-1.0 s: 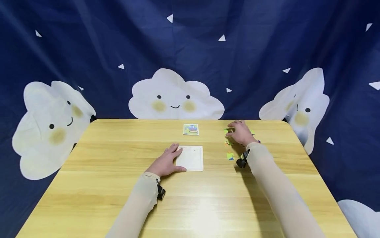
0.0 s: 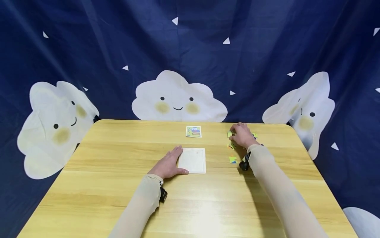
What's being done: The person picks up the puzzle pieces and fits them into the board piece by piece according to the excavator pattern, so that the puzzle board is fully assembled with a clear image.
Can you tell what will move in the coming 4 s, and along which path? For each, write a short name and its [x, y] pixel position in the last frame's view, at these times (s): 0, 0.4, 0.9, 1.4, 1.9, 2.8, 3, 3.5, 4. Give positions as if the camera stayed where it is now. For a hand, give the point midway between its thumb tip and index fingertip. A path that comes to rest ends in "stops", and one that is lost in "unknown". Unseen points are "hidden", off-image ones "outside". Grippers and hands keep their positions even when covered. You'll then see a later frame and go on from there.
yellow-green corner puzzle piece with blue tab: [230, 135] [225, 136] [194, 151] [188, 152] stops
right hand: [230, 135] [225, 133] [194, 148] [189, 150] [187, 151] stops

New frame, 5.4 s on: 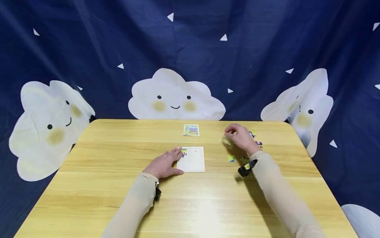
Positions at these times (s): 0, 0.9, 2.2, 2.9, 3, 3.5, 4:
puzzle piece with blue cab window: hidden [241, 133] [209, 143] [192, 152] stops
right hand: [224, 133] [240, 133] [210, 141] [193, 149] [192, 149] [190, 149] [189, 150]

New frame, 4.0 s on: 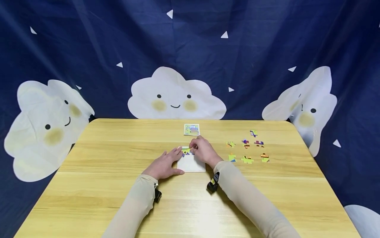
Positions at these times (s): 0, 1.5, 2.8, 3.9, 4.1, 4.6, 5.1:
green corner puzzle piece with purple stripe: [254, 134] [254, 134] hidden [254, 132] [253, 133] [240, 137] [224, 145]
right hand: [189, 150] [190, 153] [240, 134] [255, 132] [255, 130] [242, 133] [226, 142]

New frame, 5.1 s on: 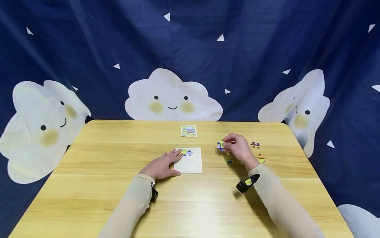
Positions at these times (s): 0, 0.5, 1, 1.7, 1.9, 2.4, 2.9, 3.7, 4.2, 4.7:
green corner puzzle piece with purple stripe: [221, 146] [202, 153] [195, 153] stops
right hand: [222, 143] [203, 150] [195, 151] [195, 151] [195, 151] [195, 151] [193, 154] stops

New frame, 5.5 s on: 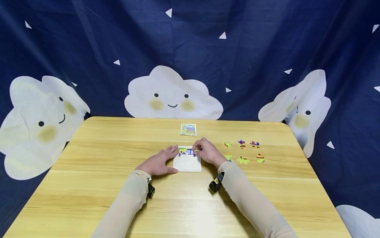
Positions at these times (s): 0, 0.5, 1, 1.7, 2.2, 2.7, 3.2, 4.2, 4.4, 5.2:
yellow-green edge puzzle piece with orange patch: [227, 144] [227, 144] [227, 144] [224, 144] [198, 156] [184, 158] [180, 158] stops
right hand: [193, 153] [205, 146] [227, 145] [226, 143] [201, 153] [186, 155] [182, 156] [182, 159] stops

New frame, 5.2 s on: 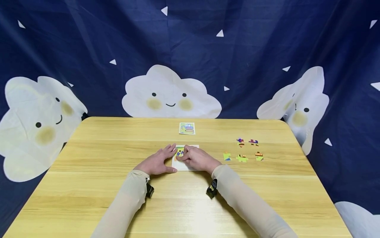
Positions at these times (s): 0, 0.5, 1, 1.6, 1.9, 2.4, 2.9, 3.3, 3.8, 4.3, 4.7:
right hand: [179, 160] [182, 160] [180, 160] [182, 162] [182, 161] [183, 159] [224, 140] [241, 140] [240, 141] [243, 139] [240, 139]

